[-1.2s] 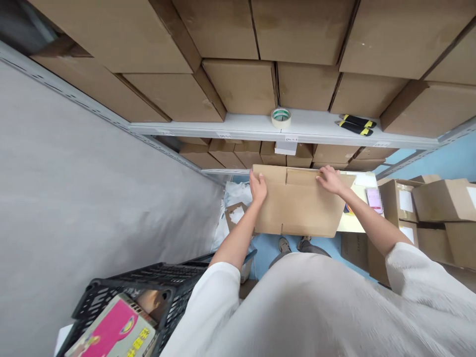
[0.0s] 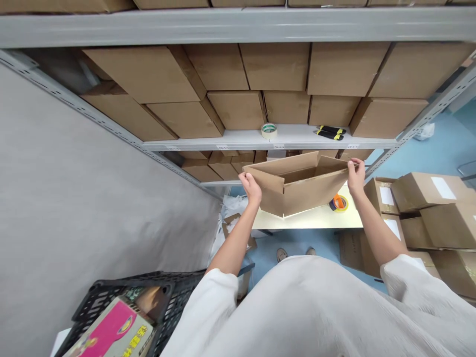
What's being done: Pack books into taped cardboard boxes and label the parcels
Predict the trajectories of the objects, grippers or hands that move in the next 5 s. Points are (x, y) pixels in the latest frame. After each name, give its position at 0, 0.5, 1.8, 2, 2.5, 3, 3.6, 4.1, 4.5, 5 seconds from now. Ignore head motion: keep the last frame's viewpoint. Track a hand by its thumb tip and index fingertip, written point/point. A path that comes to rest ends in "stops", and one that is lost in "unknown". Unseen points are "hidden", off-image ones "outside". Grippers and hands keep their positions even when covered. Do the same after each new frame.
brown cardboard box: (297, 185) (306, 184) (308, 190) (308, 190) (306, 189) (308, 195) (306, 192) (306, 194) (307, 196) (304, 190)
orange and blue tape dispenser: (338, 203) (338, 203) (338, 203) (338, 203) (338, 203) (338, 203) (338, 203) (338, 203) (338, 203) (325, 207)
left hand: (189, 174)/(193, 176) (220, 164)/(221, 167) (216, 175)/(225, 172) (215, 174)/(225, 172) (231, 182)/(227, 177) (230, 181)/(228, 175) (230, 182)/(226, 175) (252, 188)/(251, 179) stops
right hand: (293, 162)/(293, 161) (285, 165)/(280, 169) (286, 164)/(277, 161) (285, 162)/(277, 164) (274, 166)/(277, 170) (274, 174)/(279, 174) (270, 178)/(274, 176) (268, 182)/(272, 177) (288, 184)/(288, 185) (273, 210)/(275, 207)

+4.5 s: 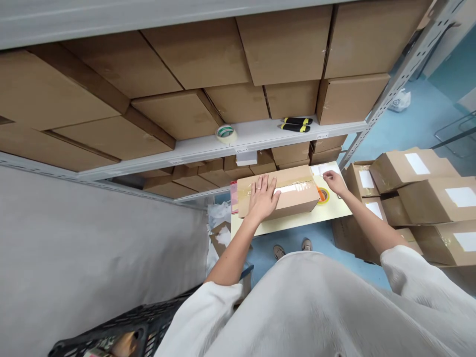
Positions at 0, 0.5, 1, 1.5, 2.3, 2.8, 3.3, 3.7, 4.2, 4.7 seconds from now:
brown cardboard box: (281, 192) (278, 186) (280, 187) (282, 194) (280, 196) (278, 197) (277, 198) (276, 198) (271, 194) (271, 194)
orange and blue tape dispenser: (322, 196) (312, 185) (319, 173) (310, 159) (280, 180) (278, 178) (279, 179) (272, 181) (267, 178) (261, 178)
left hand: (224, 193)/(221, 180) (222, 193)/(220, 181) (223, 193)/(221, 181) (216, 193)/(219, 181) (213, 195)/(213, 180) (203, 185)/(208, 184) (209, 180)/(210, 188) (204, 185)/(203, 192) (176, 193)/(174, 198) (177, 199)/(175, 205)
right hand: (265, 178)/(265, 179) (256, 205)/(258, 201) (269, 185)/(270, 186) (263, 164)/(264, 164) (243, 190)/(239, 178) (240, 189)/(238, 178) (240, 190)/(239, 178) (238, 192)/(237, 180) stops

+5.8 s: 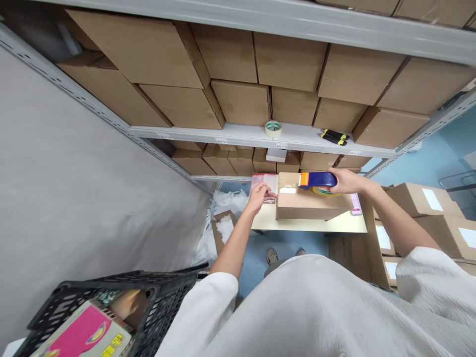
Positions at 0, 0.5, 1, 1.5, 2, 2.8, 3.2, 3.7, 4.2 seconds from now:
orange and blue tape dispenser: (318, 182) (319, 179) (317, 178) (317, 181) (318, 185) (358, 190) (365, 193) (369, 194) (365, 196)
left hand: (214, 187)/(211, 191) (213, 190)/(212, 193) (221, 191)/(218, 197) (229, 192)/(229, 178) (238, 200)/(232, 175) (234, 200)/(229, 175) stops
right hand: (271, 192)/(272, 183) (269, 192)/(269, 182) (267, 191)/(270, 183) (268, 191)/(269, 182) (270, 194)/(267, 181) (313, 195)/(314, 187) (323, 197)/(322, 189) (324, 197)/(323, 190) (321, 193)/(319, 187)

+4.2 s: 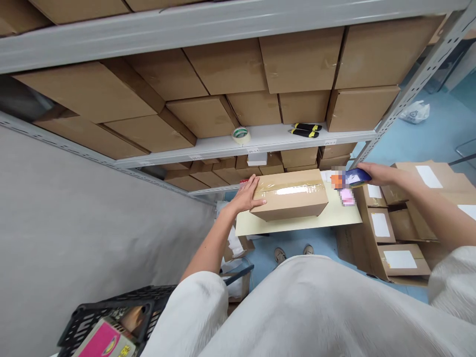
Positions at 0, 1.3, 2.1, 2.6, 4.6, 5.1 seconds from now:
brown cardboard box: hidden (291, 197) (288, 199) (288, 206) (290, 194) (283, 187)
orange and blue tape dispenser: (350, 178) (342, 191) (331, 211) (333, 219) (319, 205) (319, 205)
right hand: (304, 182)/(301, 176) (286, 184)/(289, 188) (271, 213)/(273, 209) (271, 211)/(273, 209) (255, 185)/(260, 181) (268, 181)/(263, 180)

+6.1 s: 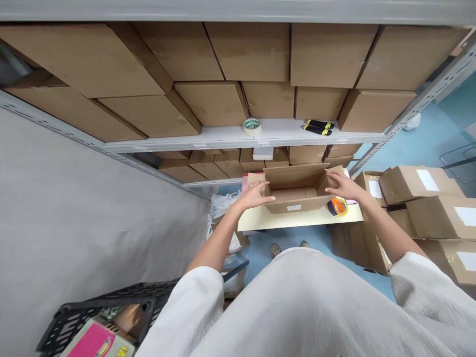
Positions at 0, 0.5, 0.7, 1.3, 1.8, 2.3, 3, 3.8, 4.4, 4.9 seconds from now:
pink plastic-wrapped book: (245, 181) (245, 181) (245, 181) (245, 181) (245, 181) (245, 181) (245, 181) (230, 181) (233, 185) (229, 184)
left hand: (217, 199)/(214, 185) (221, 221)/(219, 192) stops
right hand: (269, 190)/(267, 177) (263, 184)/(262, 167) (259, 180)/(261, 164) (258, 174)/(258, 156) (256, 171)/(256, 153) (254, 177)/(256, 157) (266, 201)/(257, 171) stops

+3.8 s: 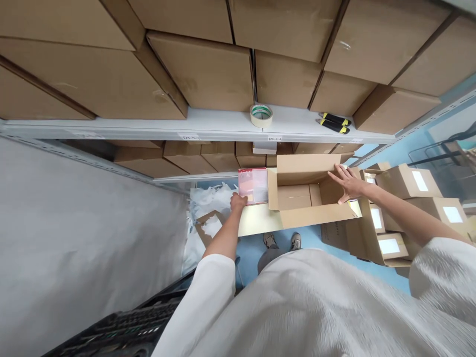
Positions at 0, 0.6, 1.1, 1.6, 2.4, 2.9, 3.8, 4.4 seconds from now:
brown cardboard box: (309, 190) (308, 195) (305, 195) (304, 187) (304, 201) (308, 191) (308, 188) (309, 195)
pink plastic-wrapped book: (253, 185) (253, 190) (252, 189) (281, 194) (351, 208) (345, 207) (345, 207) hidden
left hand: (193, 199)/(184, 195) (196, 200)/(185, 194) (184, 190)/(172, 189) unknown
right hand: (280, 204)/(271, 173) (279, 204)/(271, 174) (277, 203)/(268, 172) (274, 201)/(265, 171) (278, 199)/(275, 168) (301, 170)/(293, 162) (273, 183)/(273, 159) (282, 174)/(271, 172)

